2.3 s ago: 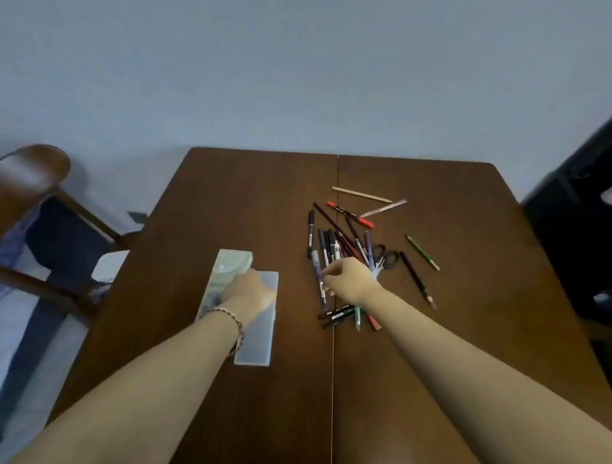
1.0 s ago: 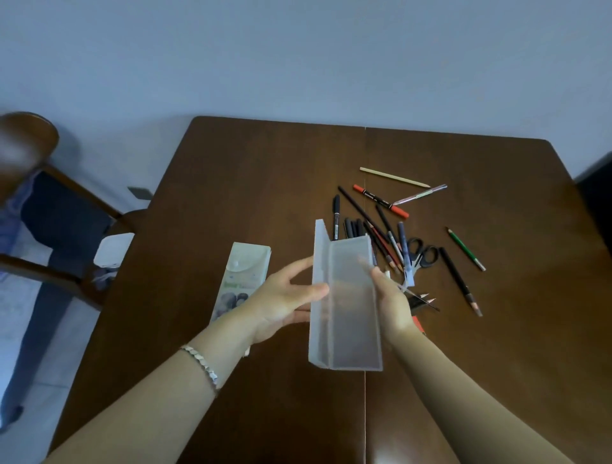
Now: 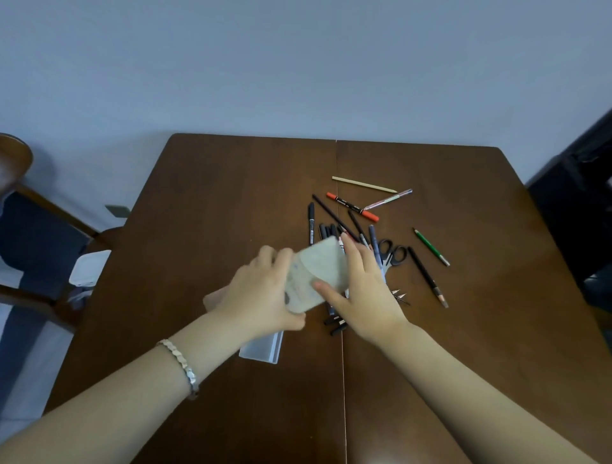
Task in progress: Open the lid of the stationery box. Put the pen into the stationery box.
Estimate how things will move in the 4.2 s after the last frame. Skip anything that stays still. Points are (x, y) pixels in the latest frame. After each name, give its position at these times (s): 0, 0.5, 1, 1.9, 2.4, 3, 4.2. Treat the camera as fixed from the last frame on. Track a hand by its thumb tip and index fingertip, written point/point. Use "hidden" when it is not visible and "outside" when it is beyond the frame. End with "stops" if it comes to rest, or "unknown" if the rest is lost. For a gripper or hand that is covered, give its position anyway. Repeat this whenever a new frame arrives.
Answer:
pale printed stationery box: (292, 282) (311, 313) (270, 320) (272, 309) (285, 327) (295, 339) (279, 329)
bunch of white and black pens: (348, 256) (348, 256) (348, 256) (357, 224) (325, 250) (351, 265) (313, 282)
left hand: (305, 312)/(294, 258) (286, 353)/(297, 280) (274, 246)/(276, 274) (266, 245)/(272, 261) (288, 259)/(295, 286) (307, 271)/(302, 303) (280, 265)/(281, 294)
right hand: (314, 277)/(340, 229) (447, 260)/(437, 262) (382, 252)/(379, 254) (352, 236)/(350, 241) (309, 266)/(310, 256) (339, 263)/(350, 253) (387, 275)/(385, 271)

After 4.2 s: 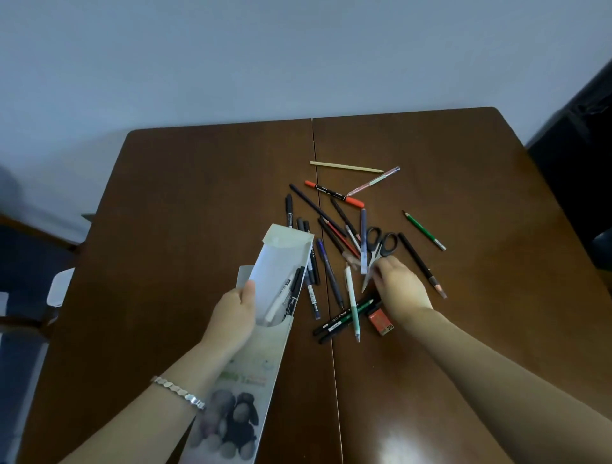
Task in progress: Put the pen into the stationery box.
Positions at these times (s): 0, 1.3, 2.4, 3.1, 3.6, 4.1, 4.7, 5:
pale printed stationery box: (254, 349) (253, 353) (259, 359) (230, 327) (229, 337) (268, 351) (264, 336) (259, 338)
bunch of white and black pens: (286, 295) (280, 297) (284, 310) (246, 272) (247, 282) (299, 300) (298, 281) (288, 283)
bunch of mint and grey pens: (354, 298) (344, 284) (274, 302) (236, 276) (238, 285) (281, 293) (274, 279) (266, 281)
bunch of blue and black pens: (330, 274) (330, 274) hidden (314, 232) (327, 235) (298, 286) (285, 282) (276, 284)
left hand: (251, 276)/(256, 307) (249, 279)/(252, 313) (253, 280)/(261, 316) (213, 264)/(225, 292) (216, 270)/(228, 299) (263, 272)/(266, 309) (257, 264)/(272, 290) (248, 267)/(263, 289)
right hand: (375, 271)/(373, 266) (345, 293)/(357, 292) (297, 280)/(285, 274) (317, 245)/(319, 230) (313, 216)/(308, 222) (304, 234)/(303, 214) (361, 245)/(380, 226) (361, 247)/(383, 237)

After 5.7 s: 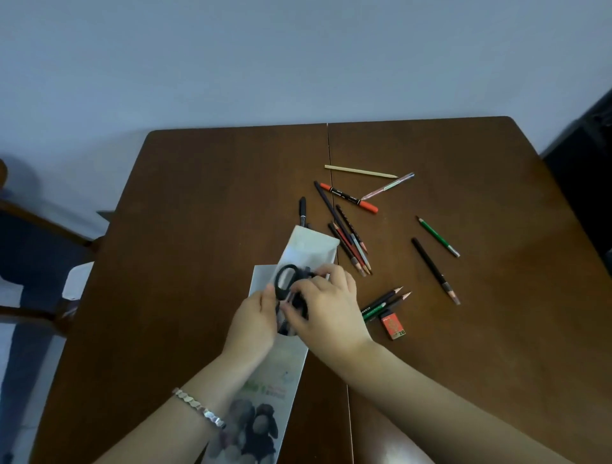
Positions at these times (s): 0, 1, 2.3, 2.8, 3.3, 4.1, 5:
pale printed stationery box: (276, 354) (246, 342) (327, 398) (356, 367) (344, 280) (284, 263) (291, 363)
black-handled scissors: (292, 287) (252, 285) (353, 325) (392, 292) (358, 228) (287, 215) (301, 308)
pair of grey and blue gel pens: hidden (327, 254) (400, 318) (404, 301) (363, 240) (296, 224) (297, 304)
orange-capped marker and pink pen: (349, 198) (349, 198) (349, 198) (349, 198) (349, 198) (348, 200) (325, 277)
left hand: (269, 278)/(280, 312) (228, 277)/(240, 306) (329, 306)/(338, 333) (360, 287)/(365, 316) (334, 219)/(338, 247) (267, 212)/(280, 235) (278, 288)/(292, 311)
right hand: (282, 300)/(291, 294) (328, 247)/(343, 222) (390, 294)/(374, 318) (420, 250)/(439, 235) (395, 192)/(387, 189) (343, 201)/(347, 195) (309, 273)/(315, 247)

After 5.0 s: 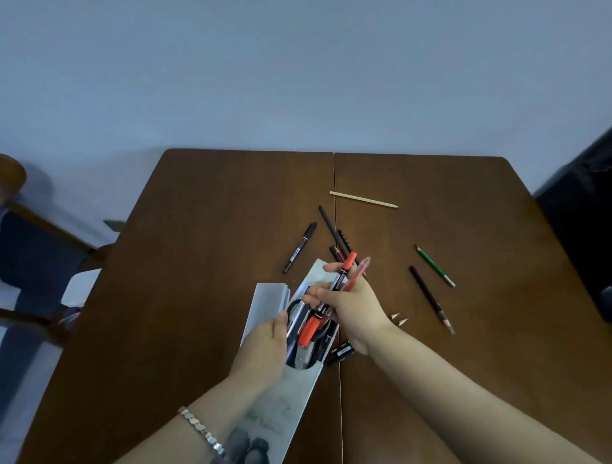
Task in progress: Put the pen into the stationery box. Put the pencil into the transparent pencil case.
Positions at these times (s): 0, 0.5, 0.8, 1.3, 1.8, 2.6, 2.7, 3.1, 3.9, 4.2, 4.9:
pale printed stationery box: (288, 383) (286, 385) (286, 385) (286, 390) (279, 392) (246, 340) (242, 334) (243, 329) (267, 380) (273, 401) (196, 375)
black-handled scissors: (301, 327) (302, 312) (303, 304) (302, 302) hidden hidden hidden hidden hidden hidden hidden
pair of grey and blue gel pens: (297, 323) (291, 315) (294, 316) (293, 321) (289, 321) (238, 275) (234, 270) (233, 270) hidden hidden hidden
orange-capped marker and pink pen: (328, 298) (319, 318) (314, 318) (310, 323) (303, 326) (254, 275) (250, 269) (249, 270) (277, 303) (290, 327) (205, 308)
black marker: (300, 247) (300, 247) (300, 247) (300, 247) (300, 247) (300, 247) (300, 247) (303, 217) (311, 312) (319, 342) (224, 312)
left hand: (280, 306)/(292, 330) (274, 305)/(291, 331) (275, 305)/(294, 330) (274, 310)/(295, 341) (272, 315)/(284, 328) (219, 271)/(234, 285) (215, 266)/(231, 282) (214, 265)/(231, 278) (253, 295)/(275, 319) (263, 320)/(279, 341) (198, 321)/(183, 314)
right hand: (312, 294)/(319, 269) (300, 311)/(312, 292) (337, 272)/(333, 261) (317, 305)/(330, 268) (313, 292)/(322, 294) (316, 260)/(305, 242) (315, 258)/(293, 236) (300, 216)/(304, 205) (298, 304)/(323, 258) (309, 334)/(332, 286) (303, 362)/(296, 350)

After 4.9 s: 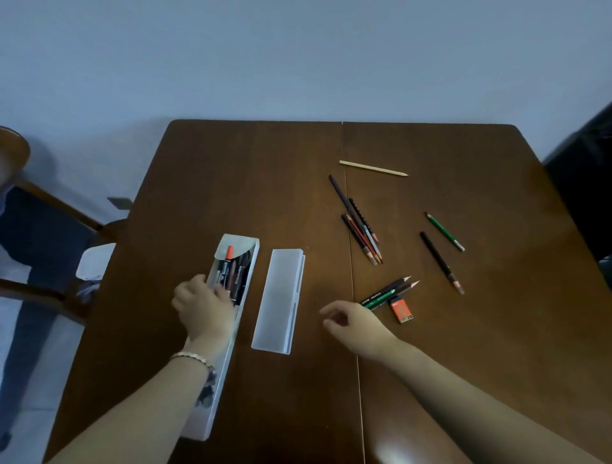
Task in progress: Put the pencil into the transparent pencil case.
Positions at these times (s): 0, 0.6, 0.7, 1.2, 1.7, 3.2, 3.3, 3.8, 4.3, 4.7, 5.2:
transparent pencil case: (279, 300) (333, 295) (339, 298) (333, 305) (312, 301) (363, 274) (365, 271) (352, 257) (329, 243) (311, 246) (312, 254)
pale printed stationery box: (218, 335) (208, 326) stops
bunch of black and green pencils: (384, 295) (384, 295) (384, 295) (384, 295) (376, 293) (377, 270) (379, 261) (368, 254) (343, 238) (324, 242) (327, 264)
black pencil with pale tip: (442, 262) (442, 262) (442, 262) (442, 262) (442, 262) (365, 266) (348, 288) (342, 274) (329, 258) (315, 261) (313, 260)
short green pencil: (445, 232) (445, 232) (445, 232) (445, 232) (445, 232) (445, 232) (445, 232) (420, 229) (330, 249) (313, 251) (312, 257)
pair of black and white pencils: (365, 225) (365, 225) (365, 225) (365, 225) (365, 225) (365, 225) (365, 225) (365, 225) (364, 220) (364, 228) (317, 243)
left hand: (220, 283)/(204, 278) (338, 298)/(334, 295) (328, 295)/(336, 296) (309, 299)/(332, 309) (302, 298)/(305, 301) (351, 264)/(357, 277) (352, 262)/(360, 276) (341, 249)/(342, 257) (317, 238)/(322, 248) (300, 240)/(305, 252) (301, 247)/(304, 257)
right hand: (322, 318)/(315, 308) (353, 280)/(339, 292) (363, 278)/(348, 279) (361, 292)/(354, 293) (371, 297)/(373, 281) (374, 270)/(373, 253) (365, 273)/(363, 256) (424, 237)/(425, 227) (362, 225)/(379, 214) (361, 227)/(363, 229) (316, 235)/(319, 244)

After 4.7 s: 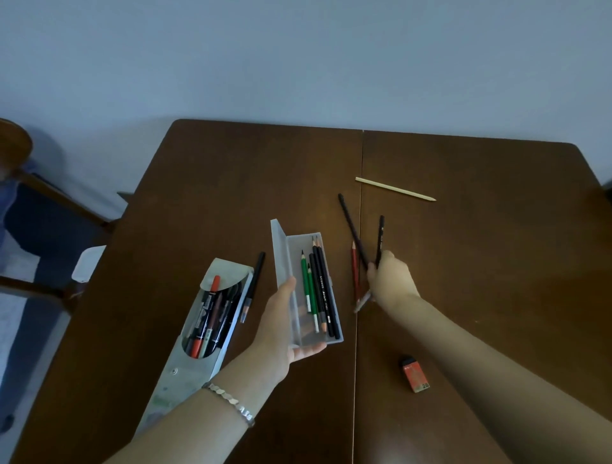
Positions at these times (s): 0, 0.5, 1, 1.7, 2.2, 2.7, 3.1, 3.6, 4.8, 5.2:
transparent pencil case: (309, 288) (309, 298) (301, 283) (290, 274) (313, 277) (333, 242) (324, 258) (218, 299) (318, 404) (322, 411)
bunch of black and green pencils: (324, 288) (325, 316) (313, 283) (300, 272) (328, 289) (350, 240) (339, 261) (222, 307) (332, 427) (335, 427)
black pencil with pale tip: (318, 293) (312, 291) (307, 288) (295, 277) hidden hidden hidden (218, 310) (323, 432) hidden
short green pencil: (312, 292) (310, 300) (303, 289) (292, 279) (316, 286) (335, 243) (323, 253) (222, 310) (318, 420) hidden
pair of black and white pencils: (377, 261) (320, 278) (296, 272) (285, 264) (307, 266) (326, 235) (316, 245) (221, 278) (312, 369) (316, 374)
pair of dark and red pencils: (355, 244) (355, 244) (343, 237) (342, 225) (317, 264) (333, 245) (323, 260) (220, 303) (309, 402) (315, 411)
plain wooden pencil: (395, 189) (395, 189) (395, 189) (395, 189) (395, 189) (391, 187) (340, 247) (217, 296) (314, 396) (320, 402)
black pencil with pale tip: (253, 286) (253, 286) (253, 286) (253, 286) (253, 286) (253, 286) (253, 286) (253, 286) (375, 413) (342, 412)
left hand: (296, 280)/(304, 290) (297, 289)/(301, 297) (288, 277)/(289, 285) (277, 267)/(276, 278) (300, 268)/(301, 278) (322, 236)/(327, 244) (311, 248)/(316, 258) (194, 289)/(215, 296) (302, 398)/(303, 394) (303, 412)/(301, 401)
right hand: (373, 264)/(376, 264) (316, 274)/(320, 283) (336, 262)/(344, 248) (349, 239)/(353, 230) (309, 267)/(315, 274) (409, 198)/(405, 182) (333, 260)/(337, 234) (277, 306)/(265, 287) (369, 401)/(359, 408) (328, 414)/(348, 389)

